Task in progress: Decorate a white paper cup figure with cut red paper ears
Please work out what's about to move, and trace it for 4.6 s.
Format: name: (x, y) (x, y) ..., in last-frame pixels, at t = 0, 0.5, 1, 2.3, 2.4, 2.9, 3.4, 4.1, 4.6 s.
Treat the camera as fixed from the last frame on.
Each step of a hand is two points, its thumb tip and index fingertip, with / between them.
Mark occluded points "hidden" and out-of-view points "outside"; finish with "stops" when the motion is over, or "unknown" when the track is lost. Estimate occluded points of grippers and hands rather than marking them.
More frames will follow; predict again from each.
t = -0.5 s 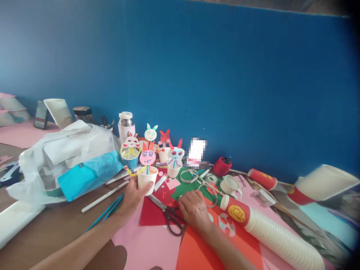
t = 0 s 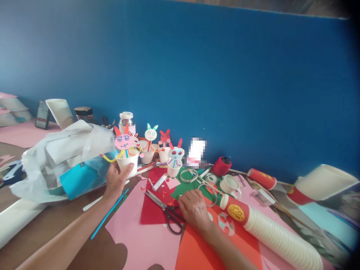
white paper cup with pink rabbit figure: (127, 160) (149, 176) (163, 188) (170, 192) (170, 192) (170, 192) (165, 189) (158, 181) (157, 181)
left hand: (132, 164)/(126, 158) (151, 181)/(149, 169) (165, 195)/(161, 184) (167, 202)/(165, 189) (167, 202)/(165, 189) (167, 203)/(167, 189) (166, 200)/(165, 187) (159, 190)/(159, 180) (158, 191)/(158, 180)
right hand: (181, 199)/(183, 205) (182, 198)/(183, 204) (167, 214)/(169, 197) (167, 212)/(169, 203) (168, 212)/(169, 203) (166, 213)/(169, 202) (169, 210)/(170, 206) (186, 211)/(188, 208) (190, 231)/(187, 214)

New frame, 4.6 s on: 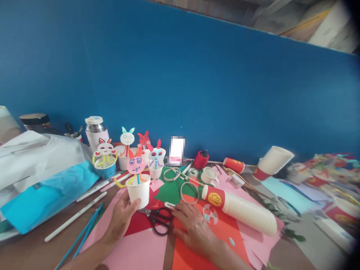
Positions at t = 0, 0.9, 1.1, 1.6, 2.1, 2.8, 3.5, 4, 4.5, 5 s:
white paper cup with pink rabbit figure: (138, 187) (131, 179) (131, 179) (131, 179) (131, 178) (118, 169) (117, 169) (116, 168) (123, 173) (120, 173)
small orange-red paper piece: hidden hidden hidden hidden hidden (183, 216) (188, 214) (183, 221) (179, 228) (179, 230)
left hand: (139, 197)/(140, 186) (133, 191)/(131, 179) (132, 191)/(131, 177) (132, 190)/(130, 178) (133, 190)/(131, 179) (121, 181)/(119, 174) unknown
right hand: (175, 229)/(171, 213) (179, 226)/(177, 223) (179, 228)/(178, 223) (183, 224)/(182, 216) (180, 228)/(179, 217) (190, 220)/(184, 218) (196, 209)/(193, 208) (191, 215)/(188, 213) (187, 219)/(183, 216) (186, 220)/(182, 218)

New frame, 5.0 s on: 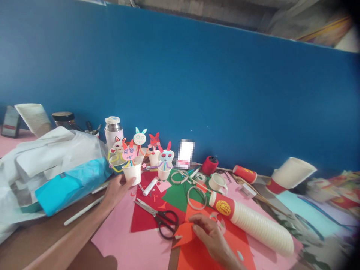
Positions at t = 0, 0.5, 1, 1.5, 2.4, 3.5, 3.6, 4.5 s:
small orange-red paper piece: (185, 233) (185, 235) (184, 236) (184, 236) (194, 207) (168, 184) stops
white utility knife: (178, 237) (178, 237) (178, 237) (178, 237) (178, 237) (191, 229) (191, 229) (195, 215)
left hand: (134, 178)/(130, 179) (135, 177)/(131, 179) (136, 177)/(132, 178) (136, 178)/(132, 178) (190, 209)/(188, 204) (171, 188)/(171, 189) stops
right hand: (193, 225)/(189, 222) (194, 226)/(188, 223) (193, 227)/(188, 224) (193, 228)/(188, 224) (201, 211)/(201, 206) (194, 231)/(193, 224) (194, 231)/(193, 224) (197, 219)/(196, 216)

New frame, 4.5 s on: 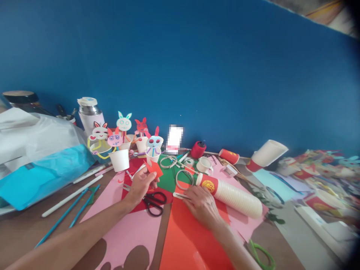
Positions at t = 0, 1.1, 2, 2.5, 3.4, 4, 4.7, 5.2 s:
black-handled scissors: (151, 200) (152, 210) (178, 201) (174, 201) stops
small orange-red paper piece: (155, 170) (154, 165) (158, 172) (161, 174) (163, 176) (163, 177) stops
left hand: (157, 173)/(158, 174) (156, 169)/(156, 172) (162, 175)/(160, 178) (166, 181)/(164, 183) (166, 184)/(165, 184) (165, 184)/(164, 186) (165, 185)/(164, 187) (165, 186)/(164, 189)
right hand: (184, 199)/(183, 196) (166, 221)/(165, 215) (183, 214)/(177, 203) (180, 213)/(175, 203) stops

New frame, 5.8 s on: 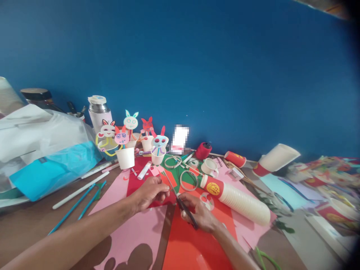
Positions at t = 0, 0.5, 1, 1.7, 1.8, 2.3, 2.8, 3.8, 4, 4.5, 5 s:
black-handled scissors: (180, 200) (181, 200) (181, 199) (181, 199) (181, 199) (181, 199) (181, 199) (183, 201) (183, 201) (186, 197) (186, 190)
small orange-red paper piece: (168, 179) (169, 182) (170, 187) (170, 189) (170, 189) (170, 190) (170, 191) (167, 190) (166, 190) (166, 192) (166, 184)
left hand: (170, 188)/(168, 191) (171, 188)/(167, 190) (172, 185)/(170, 190) (171, 187)/(170, 191) (171, 187)/(170, 191) (172, 188)/(169, 192) (172, 190)/(170, 192) (168, 192)/(167, 192) (167, 192)/(166, 193) (168, 192)/(165, 192) (168, 181)/(166, 183)
right hand: (182, 215)/(179, 205) (183, 215)/(179, 206) (182, 214)/(179, 205) (182, 214)/(179, 205) (183, 214)/(179, 205) (182, 213)/(179, 204) (182, 212)/(179, 204) (184, 212)/(180, 204) (183, 213)/(180, 204) (186, 207)/(183, 198) (187, 197)/(186, 186)

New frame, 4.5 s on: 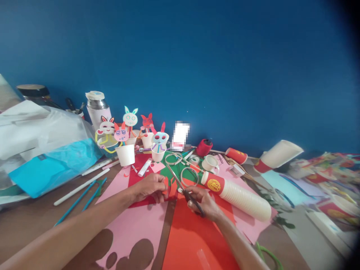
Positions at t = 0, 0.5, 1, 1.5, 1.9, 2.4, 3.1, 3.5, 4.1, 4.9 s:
black-handled scissors: (186, 194) (186, 186) (186, 185) (185, 186) (185, 186) (187, 182) stops
small orange-red paper piece: (166, 188) (166, 181) (166, 179) (165, 179) (165, 180) (163, 176) (163, 188) (163, 188) hidden hidden
left hand: (168, 188)/(165, 188) (168, 178)/(166, 180) (168, 177)/(165, 180) (168, 179)/(166, 180) (167, 179)/(162, 179) (166, 177)/(160, 180) (158, 183)/(154, 190) (168, 188)/(161, 189) (165, 184)/(161, 188) (174, 194)/(168, 189)
right hand: (186, 204)/(183, 194) (188, 193)/(186, 182) (189, 192)/(187, 182) (187, 193)/(186, 184) (187, 194)/(186, 184) (191, 191)/(190, 181) stops

